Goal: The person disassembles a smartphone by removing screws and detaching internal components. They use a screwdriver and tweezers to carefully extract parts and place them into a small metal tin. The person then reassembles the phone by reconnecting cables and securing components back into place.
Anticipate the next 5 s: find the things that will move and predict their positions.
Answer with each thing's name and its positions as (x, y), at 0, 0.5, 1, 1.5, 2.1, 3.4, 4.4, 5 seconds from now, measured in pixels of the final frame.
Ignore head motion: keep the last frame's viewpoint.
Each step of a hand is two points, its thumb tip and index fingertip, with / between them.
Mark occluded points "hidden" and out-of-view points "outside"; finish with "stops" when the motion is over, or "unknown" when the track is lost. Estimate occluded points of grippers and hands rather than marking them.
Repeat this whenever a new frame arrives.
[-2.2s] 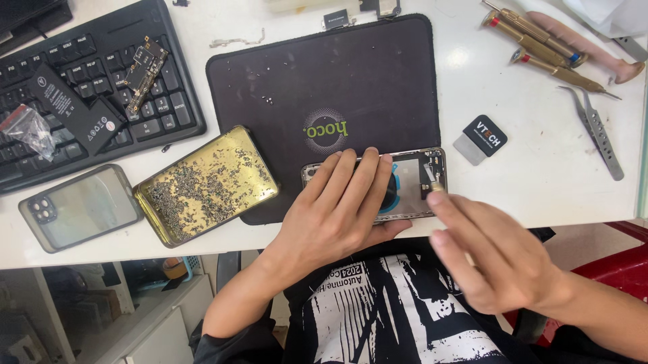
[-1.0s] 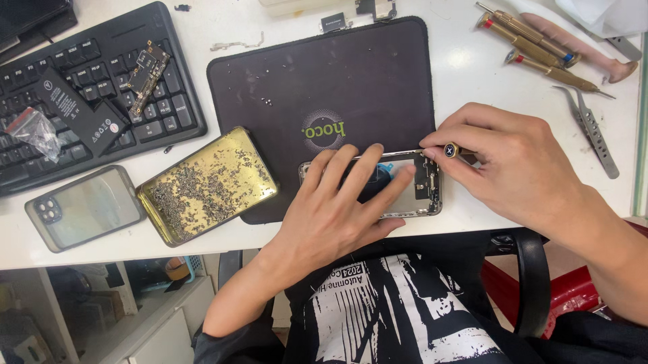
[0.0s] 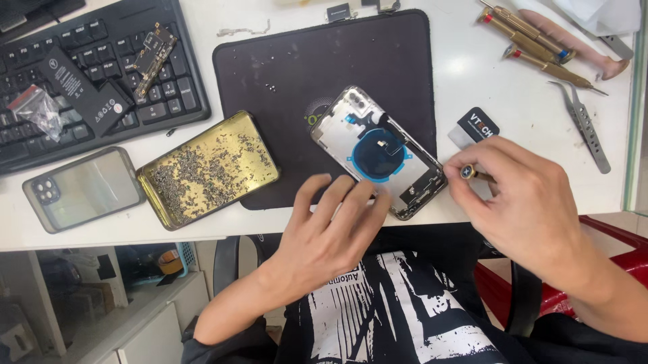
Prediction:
open smartphone housing with blue-ringed coil: (378, 153) (369, 151) (376, 142) (377, 143) (378, 143) (381, 144) (378, 143) (372, 136)
brass screwdriver with black cap: (473, 174) (468, 197) (456, 211) (455, 215) (454, 216) (456, 224) (414, 196) (482, 107)
left hand: (366, 216)/(378, 190) (395, 227)/(384, 212) (385, 225)/(381, 209) (384, 226)/(383, 211) (386, 225)/(382, 209) (356, 235)/(366, 216) (365, 227)/(366, 203) (358, 216)/(354, 196)
right hand: (452, 176)/(453, 163) (438, 198)/(437, 184) (432, 213)/(428, 199) (432, 213)/(428, 201) (432, 216)/(429, 203) (431, 228)/(430, 211) (393, 197)/(393, 185) (467, 120)/(469, 101)

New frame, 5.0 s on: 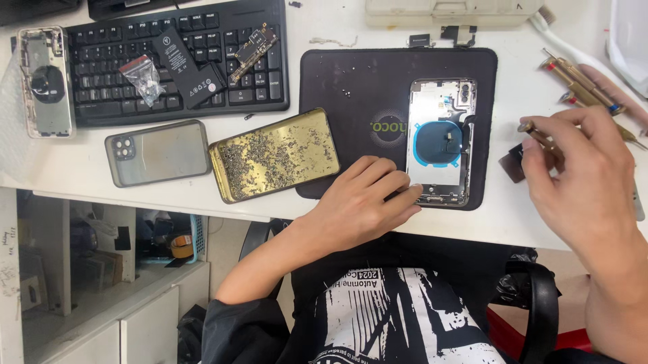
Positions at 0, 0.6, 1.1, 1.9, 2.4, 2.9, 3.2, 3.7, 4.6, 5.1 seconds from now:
brass screwdriver with black cap: (538, 135) (540, 98) hidden hidden hidden (563, 99) stops
small black phone part with flex cable: (459, 34) (459, 34) (462, 28) (463, 30) (464, 25) (512, 77) (471, 183) (461, 230) (463, 246) (464, 247)
left hand: (414, 211)/(417, 191) (411, 213)/(413, 193) (412, 213)/(414, 191) (413, 211)/(414, 191) (412, 209)/(416, 189) (413, 203)/(421, 185) (454, 216)/(458, 141) (457, 240)/(461, 221) (454, 251)/(457, 237) (453, 254)/(460, 243)
right hand: (524, 143)/(529, 127) (526, 101)/(531, 84) (476, 50)/(479, 46) (477, 46)/(486, 43) (488, 41)/(490, 44) (527, 80)/(532, 73) (497, 192)/(499, 189) (488, 246)/(491, 237) (478, 269)/(486, 239) (470, 270)/(470, 246)

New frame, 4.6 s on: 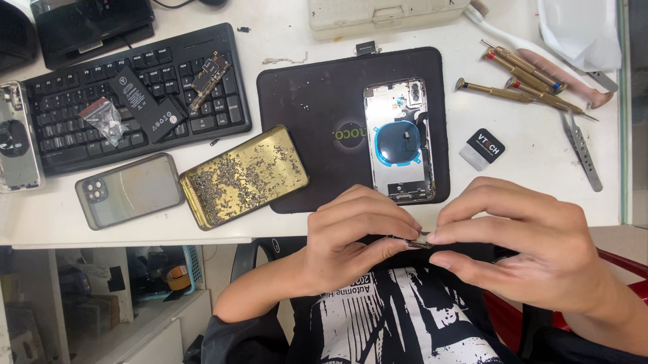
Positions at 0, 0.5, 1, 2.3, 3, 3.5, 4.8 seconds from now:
right hand: (436, 261)/(436, 231) (430, 263)/(425, 240) (431, 267)/(431, 254) (500, 265)/(505, 249) (419, 253)/(420, 235) (428, 261)/(426, 249) (425, 265)/(433, 253)

